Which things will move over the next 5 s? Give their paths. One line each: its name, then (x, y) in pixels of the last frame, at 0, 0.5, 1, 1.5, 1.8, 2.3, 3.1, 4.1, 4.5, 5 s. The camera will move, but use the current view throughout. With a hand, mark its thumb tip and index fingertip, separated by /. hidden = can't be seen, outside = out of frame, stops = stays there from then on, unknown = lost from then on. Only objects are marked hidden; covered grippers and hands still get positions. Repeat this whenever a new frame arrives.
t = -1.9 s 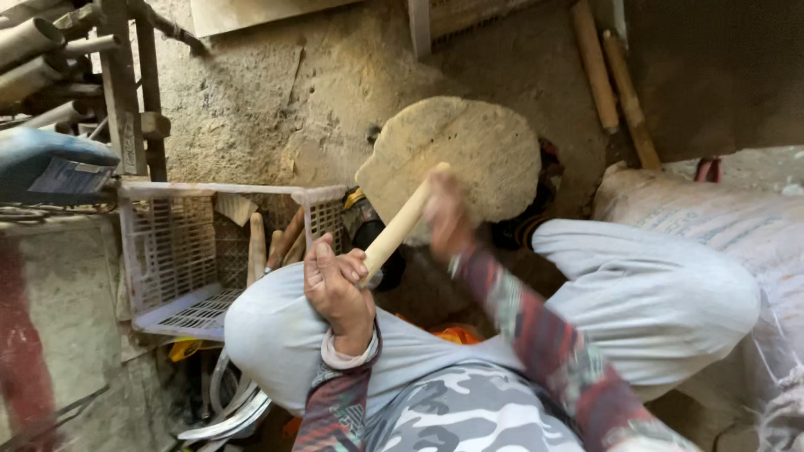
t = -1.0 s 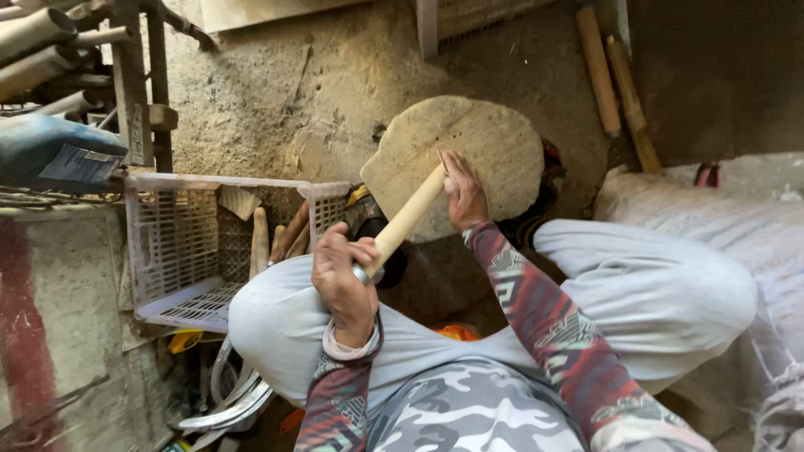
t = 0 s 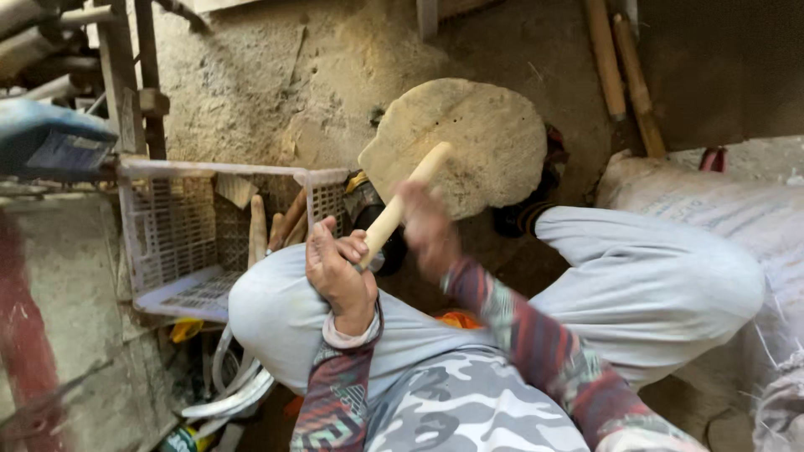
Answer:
left hand: (316, 234)/(334, 225) (312, 235)/(332, 227) (311, 235)/(332, 225) (334, 229)/(346, 220) (316, 235)/(335, 226) (310, 236)/(330, 226) (309, 239)/(328, 231) (302, 236)/(322, 229) (300, 237)/(321, 229) (333, 231)/(337, 218)
right hand: (420, 228)/(410, 195) (427, 201)/(424, 166) (435, 184)/(433, 153) (416, 226)/(405, 193) (430, 172)/(427, 142) (427, 178)/(426, 147) (427, 186)/(428, 155) (415, 202)/(409, 171) (418, 182)/(421, 148) (424, 158)/(420, 132)

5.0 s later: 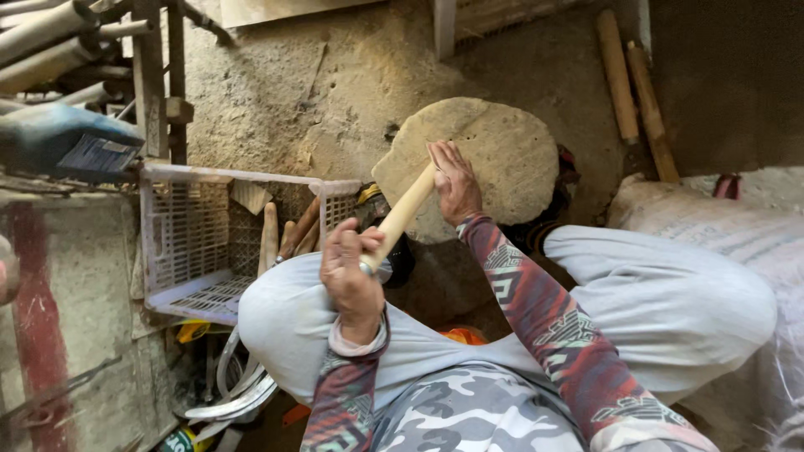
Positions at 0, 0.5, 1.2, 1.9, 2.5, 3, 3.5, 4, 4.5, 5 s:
pale wooden tool handle with metal collar: (404, 211) (405, 205) (407, 199) (404, 206) (405, 197) (406, 194) (426, 204) (421, 218) stops
left hand: (349, 229)/(353, 217) (330, 232)/(348, 223) (321, 231)/(339, 223) (318, 236)/(338, 227) (318, 233)/(337, 225) (321, 235)/(341, 227) (410, 241)/(399, 231) (398, 250)/(410, 242) stops
right hand: (441, 160)/(437, 135) (435, 180)/(430, 153) (411, 219)/(405, 184) (431, 184)/(439, 150) (407, 234)/(401, 198) (406, 238)/(395, 204) (446, 157)/(445, 129) (438, 192)/(430, 162) (437, 178)/(433, 146) (438, 171)/(437, 141)

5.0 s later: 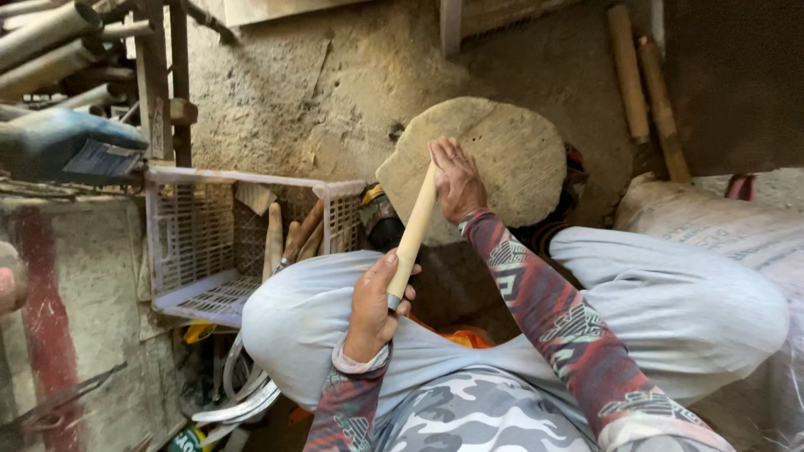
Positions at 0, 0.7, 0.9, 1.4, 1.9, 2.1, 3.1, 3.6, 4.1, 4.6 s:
left hand: (391, 257)/(406, 247) (391, 264)/(401, 255) (388, 265)/(397, 252) (387, 264)/(400, 254) (395, 259)/(410, 266) (393, 255)/(410, 265) (397, 260)/(412, 265) (396, 260)/(409, 261) (392, 257)/(412, 262) (394, 261)/(402, 249)
right hand: (438, 175)/(436, 145) (425, 185)/(419, 154) (418, 221)/(408, 189) (416, 232)/(405, 200) (445, 199)/(443, 165) (431, 220)/(421, 188) (450, 181)/(446, 152) (451, 176)/(452, 148) (457, 164)/(457, 135) (437, 208)/(434, 175)

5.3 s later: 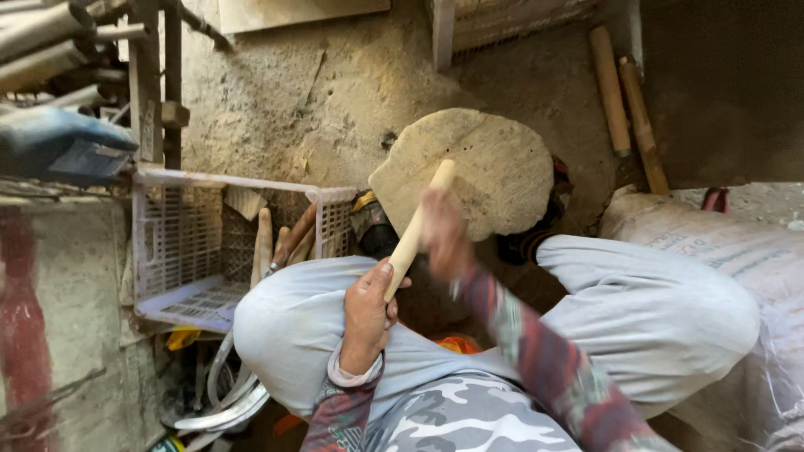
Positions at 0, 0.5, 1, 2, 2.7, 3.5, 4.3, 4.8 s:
pale wooden tool handle with metal collar: (411, 239) (410, 230) (411, 227) (416, 228) (416, 229) (410, 222) (409, 222) (414, 230)
right hand: (433, 223)/(427, 191) (423, 238)/(418, 204) (427, 237)/(421, 203) (440, 203)/(439, 173) (437, 191)/(436, 160) (428, 219)/(420, 181) (428, 207)/(423, 173) (431, 204)/(430, 171)

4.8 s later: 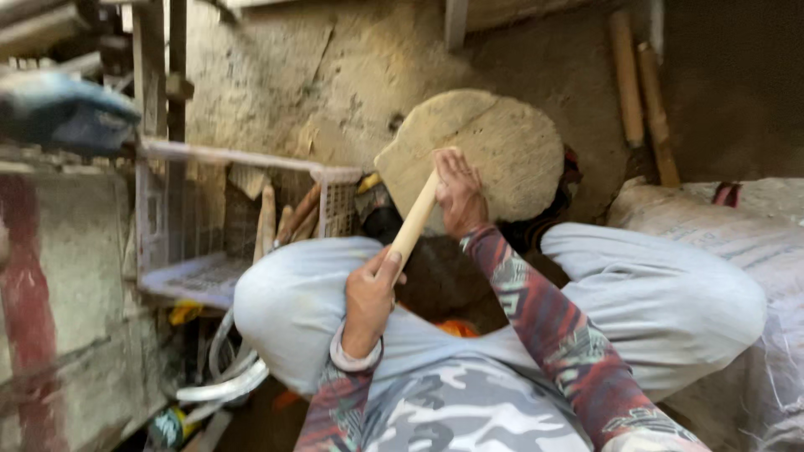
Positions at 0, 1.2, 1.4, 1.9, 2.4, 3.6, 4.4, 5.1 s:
pale wooden tool handle with metal collar: (416, 220) (411, 215) (411, 216) (409, 216) (409, 208) (412, 203) (422, 216) (424, 215)
left hand: (395, 254)/(402, 246) (390, 249)/(400, 244) (389, 245)/(399, 241) (388, 247)/(398, 243) (390, 248)/(399, 241) (402, 229)/(396, 219) (413, 247)/(398, 217) (408, 248)/(398, 218)
right hand: (434, 194)/(433, 160) (433, 195)/(426, 162) (432, 201)/(426, 167) (420, 225)/(413, 192) (419, 224)/(411, 190) (446, 180)/(446, 149) (454, 193)/(452, 162) (447, 197)/(443, 168)

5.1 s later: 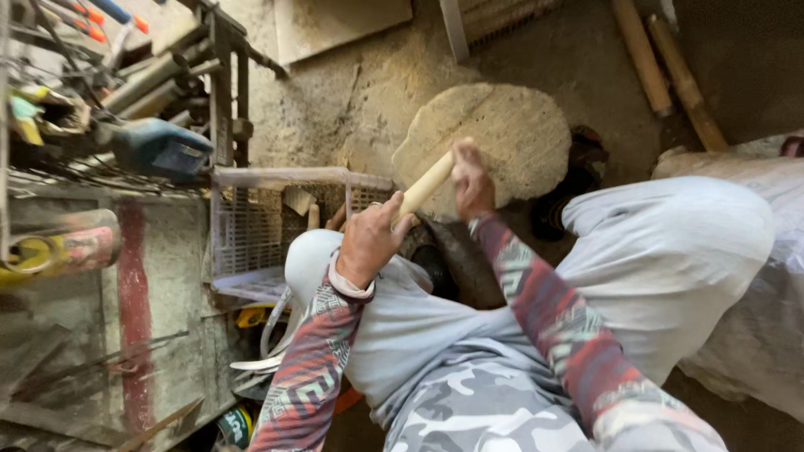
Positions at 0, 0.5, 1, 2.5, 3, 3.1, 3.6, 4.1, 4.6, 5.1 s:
pale wooden tool handle with metal collar: (425, 187) (426, 189) (431, 186) (427, 184) (431, 173) (431, 174) (434, 176) (404, 160) (423, 133) (498, 138)
small reddish-brown sandpaper piece: hidden hidden hidden hidden hidden hidden hidden (497, 116) (456, 139) (448, 151)
left hand: (411, 218)/(400, 191) (416, 217)/(407, 197) (419, 221)/(414, 199) (411, 220)/(405, 192) (409, 221)/(403, 192) (410, 222)/(404, 192) (412, 222)/(408, 190) (393, 200)/(374, 184) (415, 199)/(429, 195) (449, 160)/(426, 152)
right hand: (449, 173)/(446, 149) (450, 180)/(449, 156) (448, 189)/(443, 160) (439, 179)/(439, 151) (440, 183)/(436, 157) (448, 170)/(444, 153) (461, 153)/(468, 126) (499, 125)/(498, 104) (460, 157)/(453, 142) (486, 179)/(501, 173)

